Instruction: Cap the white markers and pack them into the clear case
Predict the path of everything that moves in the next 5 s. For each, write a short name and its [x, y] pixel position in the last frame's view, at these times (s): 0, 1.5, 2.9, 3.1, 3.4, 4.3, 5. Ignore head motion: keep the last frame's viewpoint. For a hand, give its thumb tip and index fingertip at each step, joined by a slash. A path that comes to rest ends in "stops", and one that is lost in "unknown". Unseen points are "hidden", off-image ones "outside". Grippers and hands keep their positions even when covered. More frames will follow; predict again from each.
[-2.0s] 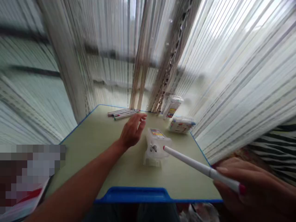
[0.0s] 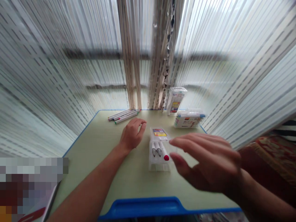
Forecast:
white marker with green cap: [127, 118] [158, 121] [160, 124] stops
left hand: [144, 124]/[146, 124] [150, 123]/[149, 119] [152, 125]/[151, 123] [153, 127]/[151, 125] [150, 124]/[151, 124] [148, 123]/[151, 123] [153, 127]/[151, 125]
right hand: [171, 149]/[171, 147] [174, 120]/[172, 120] [170, 125]/[168, 122] [168, 127]/[167, 124] [169, 125]/[167, 124] [167, 129]/[167, 123] [168, 128]/[167, 124]

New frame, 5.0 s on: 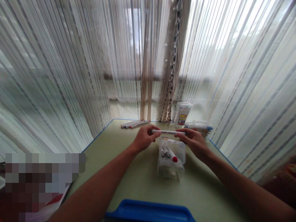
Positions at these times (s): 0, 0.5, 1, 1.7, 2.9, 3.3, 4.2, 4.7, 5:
left hand: [163, 133]/[161, 132] [159, 131]/[162, 130] [163, 133]/[162, 132] [161, 132]/[162, 132] [157, 129]/[161, 128] [164, 132]/[162, 130] [163, 132]/[163, 131] [162, 130]/[163, 130] [163, 132]/[162, 129]

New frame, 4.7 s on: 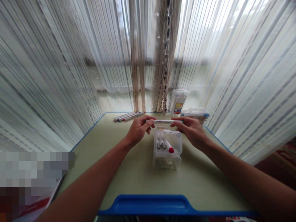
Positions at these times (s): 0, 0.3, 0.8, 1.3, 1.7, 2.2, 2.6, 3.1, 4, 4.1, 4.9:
left hand: [156, 121]/[157, 121] [157, 124]/[157, 121] [157, 123]/[157, 121] [153, 119]/[156, 120] [157, 122]/[156, 120] [151, 118]/[154, 118] [156, 121]/[156, 120] [156, 120]/[156, 119] [157, 121]/[155, 121] [159, 123]/[156, 123] [153, 117]/[155, 118]
right hand: [173, 122]/[171, 121] [173, 122]/[171, 120] [172, 123]/[171, 121] [174, 121]/[172, 120] [174, 121]/[173, 120] [180, 116]/[175, 115] [175, 121]/[173, 118] [177, 119]/[174, 119] [175, 120]/[174, 119] [174, 122]/[175, 122] [180, 116]/[175, 116]

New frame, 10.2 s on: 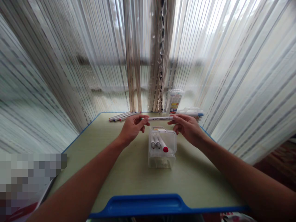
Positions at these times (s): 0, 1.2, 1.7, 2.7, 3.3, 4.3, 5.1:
left hand: [151, 119]/[150, 119] [150, 118]/[150, 118] [145, 113]/[148, 116] [152, 120]/[147, 119] [151, 120]/[147, 118] [150, 120]/[147, 117] [152, 122]/[149, 118]

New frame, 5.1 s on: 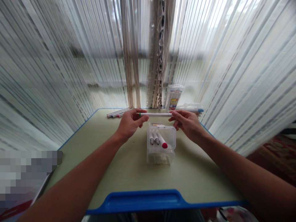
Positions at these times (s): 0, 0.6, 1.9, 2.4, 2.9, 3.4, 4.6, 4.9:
white marker with green cap: [157, 115] [158, 115] [159, 114] [159, 113] [160, 112] [159, 111] [162, 122] [163, 122]
left hand: [151, 117]/[147, 114] [146, 112]/[148, 115] [149, 118]/[145, 113] [151, 115]/[147, 112] [153, 115]/[151, 109] [153, 114]/[150, 108] [170, 128]/[166, 119] [170, 130]/[167, 120]
right hand: [172, 113]/[170, 114] [173, 112]/[170, 114] [170, 116]/[170, 112] [171, 115]/[170, 112] [170, 115]/[169, 113] [169, 116]/[168, 113] [166, 120]/[161, 117] [166, 120]/[161, 117]

